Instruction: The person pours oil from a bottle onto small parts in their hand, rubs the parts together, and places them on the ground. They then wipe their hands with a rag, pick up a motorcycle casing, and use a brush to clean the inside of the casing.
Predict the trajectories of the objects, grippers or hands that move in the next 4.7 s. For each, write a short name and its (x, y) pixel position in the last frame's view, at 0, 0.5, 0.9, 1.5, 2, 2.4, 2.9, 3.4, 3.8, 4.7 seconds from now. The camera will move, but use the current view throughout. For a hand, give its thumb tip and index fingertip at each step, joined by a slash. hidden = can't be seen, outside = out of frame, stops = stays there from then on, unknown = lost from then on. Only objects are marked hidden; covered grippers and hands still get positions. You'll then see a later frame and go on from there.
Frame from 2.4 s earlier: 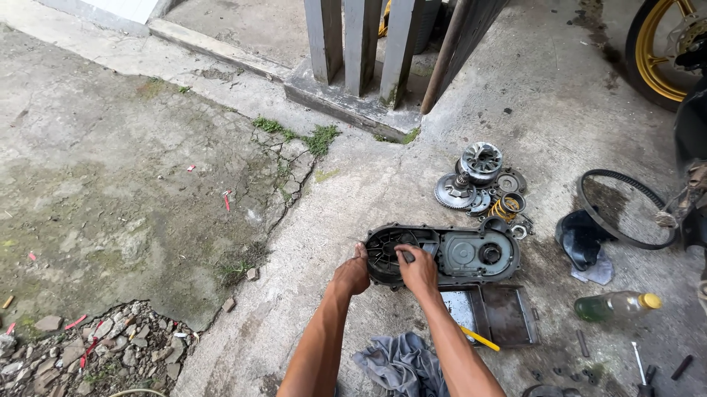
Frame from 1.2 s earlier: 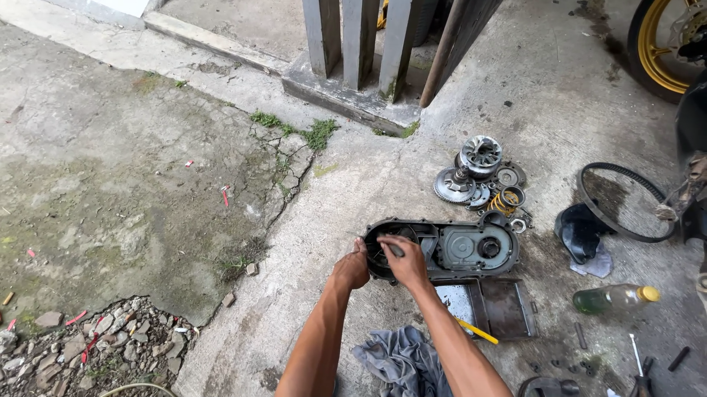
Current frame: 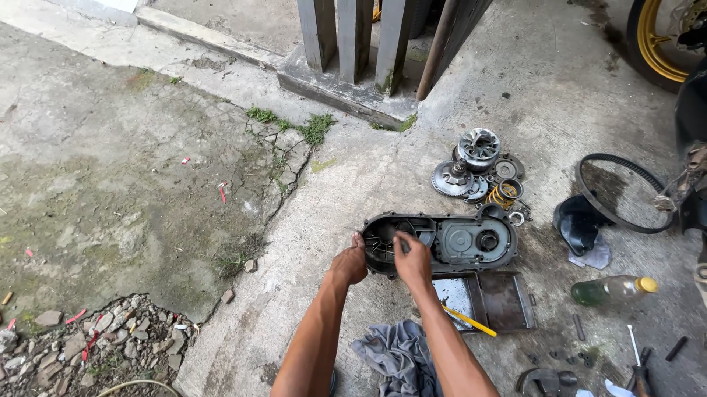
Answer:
small cleaning brush with yellow band: (402, 244) (390, 247) (397, 244) (397, 249) (411, 244) (401, 253) (395, 259) stops
right hand: (392, 245)/(390, 239) (387, 247)/(383, 242) (387, 246)/(384, 241) (388, 253)/(385, 249) (400, 248)/(396, 244) (397, 258)/(392, 254) (389, 266)/(384, 261) (394, 267)/(390, 262) (400, 263)/(393, 258) (397, 271)/(390, 267)

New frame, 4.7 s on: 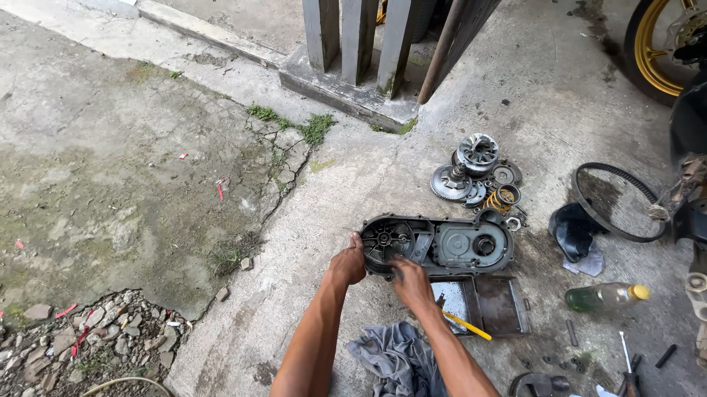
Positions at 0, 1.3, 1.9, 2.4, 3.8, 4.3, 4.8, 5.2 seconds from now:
small cleaning brush with yellow band: (395, 264) (379, 259) (378, 258) (387, 253) (379, 258) (372, 262) (375, 259) (376, 255)
right hand: (393, 275)/(386, 270) (376, 274)/(373, 269) (376, 274)/(373, 267) (385, 259)/(380, 257) (375, 276)/(369, 262) (378, 277)/(367, 265) (377, 269)/(371, 256) (378, 261)/(374, 252)

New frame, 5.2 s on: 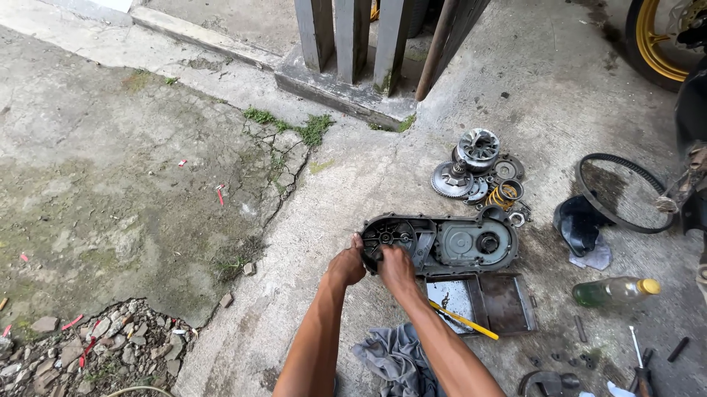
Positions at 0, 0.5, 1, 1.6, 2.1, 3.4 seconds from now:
small cleaning brush with yellow band: (378, 254) (371, 256) (374, 262) (379, 259) (387, 249) (401, 229)
right hand: (380, 260)/(376, 251) (377, 267)/(373, 257) (374, 275)/(372, 265) (384, 270)/(375, 256) (382, 256)/(377, 249) (402, 242)/(396, 234)

